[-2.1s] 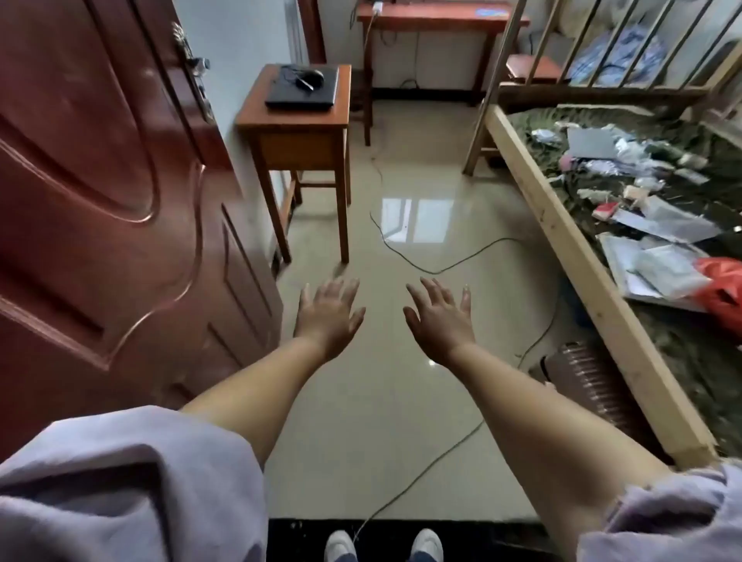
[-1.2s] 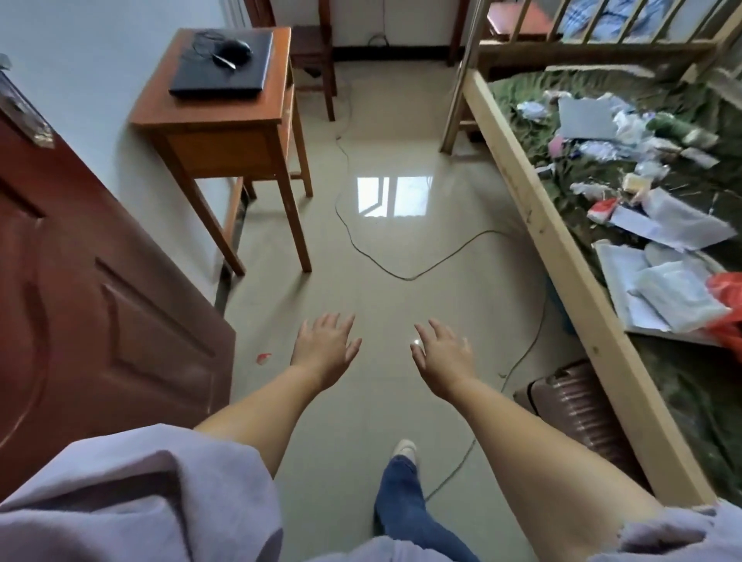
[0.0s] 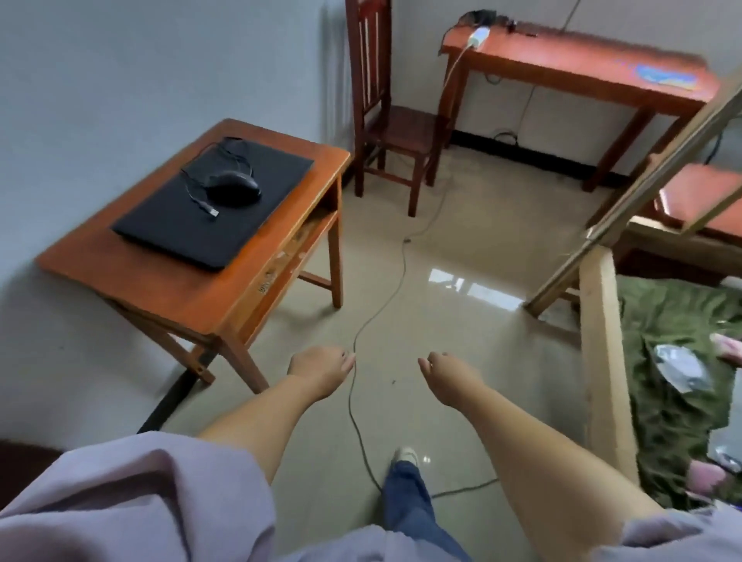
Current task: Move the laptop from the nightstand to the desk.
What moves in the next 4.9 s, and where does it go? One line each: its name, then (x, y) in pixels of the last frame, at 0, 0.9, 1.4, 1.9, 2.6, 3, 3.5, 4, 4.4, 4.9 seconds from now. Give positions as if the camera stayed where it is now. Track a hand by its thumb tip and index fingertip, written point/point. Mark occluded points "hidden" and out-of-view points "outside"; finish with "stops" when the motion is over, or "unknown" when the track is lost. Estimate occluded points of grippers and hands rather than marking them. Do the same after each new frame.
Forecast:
black laptop: (216, 200) (216, 200) (235, 210) (245, 193) (434, 156) (513, 150) (540, 115) (568, 80) (575, 64) (585, 59)
black wired mouse: (232, 187) (232, 187) (232, 187) (242, 164) (441, 130) (527, 121) (555, 81) (583, 45) (593, 24) (606, 15)
left hand: (353, 352)/(340, 367) (158, 225)/(161, 243) (152, 245)/(149, 271) (146, 208)/(156, 239) (371, 118)/(359, 140) (455, 113)/(442, 133) (494, 81)/(478, 98) (527, 52)/(514, 70) (535, 40)/(526, 56) (549, 37)/(538, 51)
right hand: (424, 360)/(431, 367) (284, 166)/(281, 170) (265, 149)/(277, 153) (278, 131)/(296, 154) (507, 133)/(509, 159) (592, 133)/(590, 159) (609, 103)/(605, 127) (628, 68)/(624, 90) (629, 50)/(625, 71) (635, 49)/(631, 67)

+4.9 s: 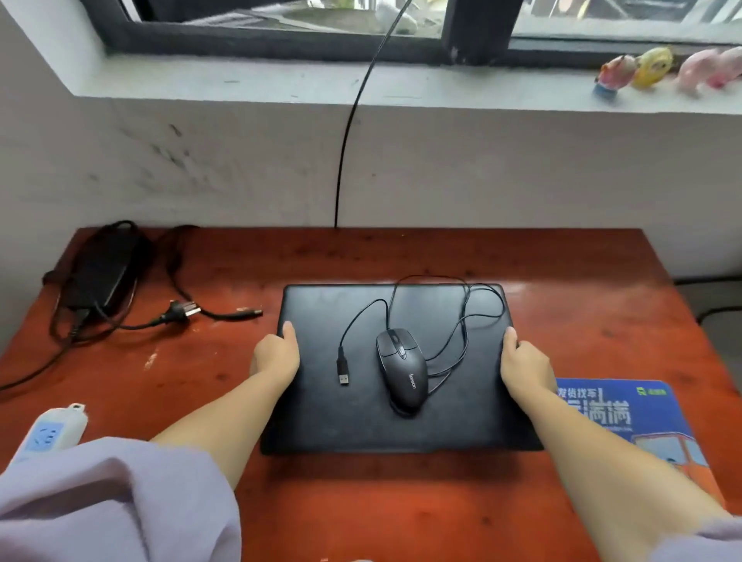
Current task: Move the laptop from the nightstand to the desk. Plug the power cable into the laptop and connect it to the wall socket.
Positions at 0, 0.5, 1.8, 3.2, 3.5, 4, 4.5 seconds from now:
black laptop: (398, 366) (396, 359) (426, 369) (433, 368) (433, 369) (436, 372) (436, 364)
black wired mouse: (402, 369) (406, 352) (396, 352) stops
black power adapter with cable: (107, 271) (107, 271) (104, 271) (89, 261) (90, 260) (98, 265) (96, 269)
left hand: (283, 322)/(274, 347) (292, 315)/(270, 332) (248, 314)/(250, 308) (278, 273)/(288, 269) (286, 274)/(286, 268) (290, 290)/(287, 283) (286, 289)/(286, 286)
right hand: (512, 329)/(515, 355) (505, 315)/(508, 336) (288, 271)/(307, 282) (302, 242)/(320, 259) (301, 242)/(316, 261) (300, 260)/(314, 280) (306, 262)/(303, 272)

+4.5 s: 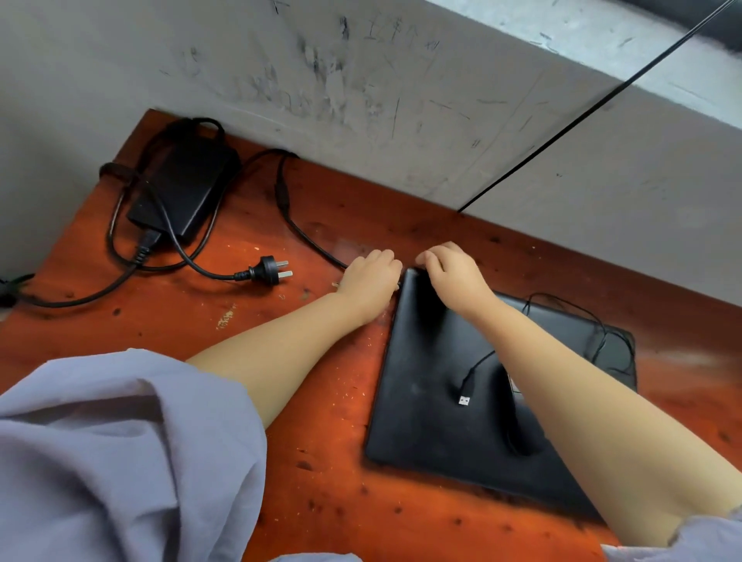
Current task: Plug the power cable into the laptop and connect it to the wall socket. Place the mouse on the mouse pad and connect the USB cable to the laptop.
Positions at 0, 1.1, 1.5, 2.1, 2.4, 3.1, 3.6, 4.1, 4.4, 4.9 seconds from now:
black laptop: (501, 388) (471, 375) stops
black wired mouse: (522, 411) (522, 411) (522, 411) (522, 411) (522, 411) (522, 411) (522, 411) (522, 394) (554, 388) outside
black power adapter with cable: (185, 191) (142, 216) (131, 226) (133, 227) (138, 225) (157, 213) (388, 279) stops
left hand: (394, 278)/(391, 271) (132, 396)/(71, 376) (126, 398)/(72, 377) (120, 400)/(67, 379) (121, 399)/(69, 382) (113, 410)/(62, 379) (325, 417)/(320, 396) (481, 375)/(464, 367) (500, 342)/(490, 358) outside
right hand: (431, 254)/(418, 262) (109, 300)/(138, 314) (67, 352)/(76, 368) (62, 375)/(79, 377) (59, 376)/(82, 370) (95, 384)/(84, 361) (410, 423)/(389, 406) (505, 413)/(544, 382) (545, 403)/(583, 376) outside

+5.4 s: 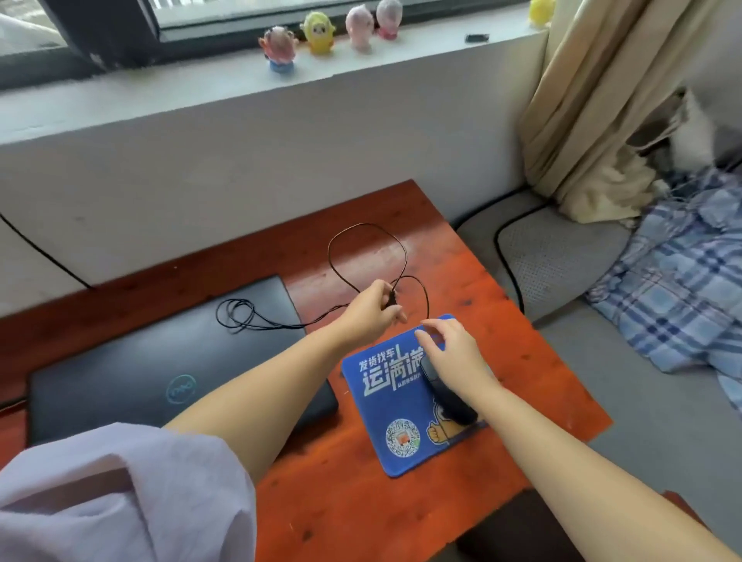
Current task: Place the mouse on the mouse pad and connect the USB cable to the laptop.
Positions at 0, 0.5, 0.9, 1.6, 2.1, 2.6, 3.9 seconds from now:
black laptop: (180, 377) (180, 377) (180, 377) (180, 377) (199, 403) (187, 398) (190, 393)
black wired mouse: (448, 388) (431, 390) (426, 382) (430, 384) (420, 373) hidden (420, 326)
left hand: (397, 305)/(394, 299) (294, 313)/(279, 305) (265, 296)/(271, 290) (273, 273)/(266, 284) (286, 272)/(272, 290) (258, 250)/(238, 259) (246, 239)/(227, 254)
right hand: (418, 330)/(420, 322) (326, 297)/(324, 296) (321, 281)/(317, 276) (332, 280)/(328, 274) (322, 266)/(315, 263) (311, 260)/(299, 264) (278, 265)/(275, 258)

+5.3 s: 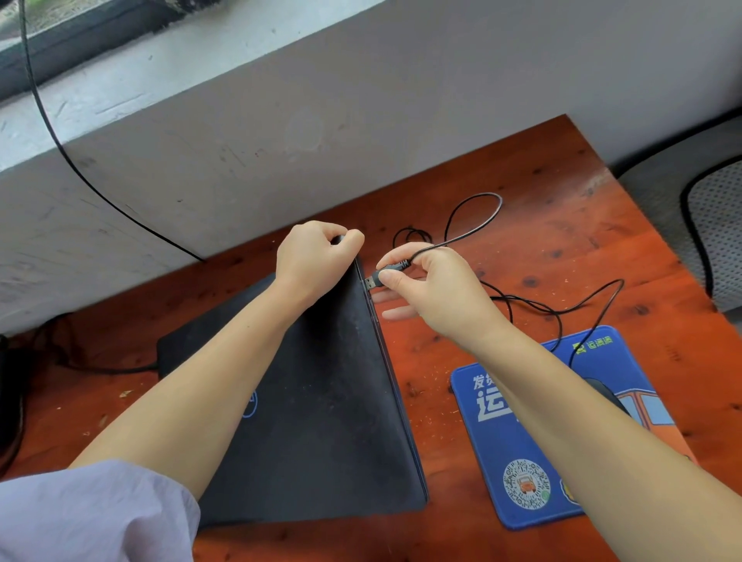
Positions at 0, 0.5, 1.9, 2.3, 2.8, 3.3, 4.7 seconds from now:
left hand: (351, 235)/(330, 257) (341, 234)/(318, 254) (333, 233)/(314, 252) (333, 234)/(315, 256) (334, 235)/(315, 256) (333, 235)/(315, 255) (352, 237)/(330, 255)
right hand: (380, 271)/(376, 267) (368, 274)/(363, 266) (358, 277)/(356, 265) (360, 281)/(355, 270) (356, 285)/(353, 271) (361, 282)/(357, 271) (370, 286)/(368, 272)

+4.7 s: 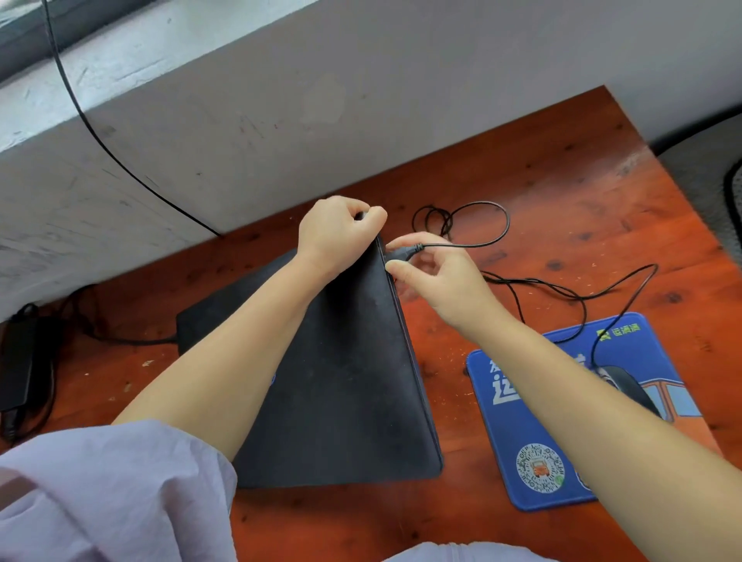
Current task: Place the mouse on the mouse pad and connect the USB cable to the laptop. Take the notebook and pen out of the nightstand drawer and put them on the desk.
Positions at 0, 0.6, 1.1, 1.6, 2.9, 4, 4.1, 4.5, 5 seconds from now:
black laptop: (313, 371) (317, 358) (299, 361) (299, 361) hidden hidden hidden hidden hidden
left hand: (370, 213)/(348, 231) (401, 237)/(391, 252) (365, 272)/(360, 253) (439, 444)/(450, 424) outside outside outside outside outside
right hand: (388, 264)/(386, 249) (409, 311)/(422, 319) (432, 310)/(437, 306) (528, 494)/(533, 469) outside outside outside outside outside

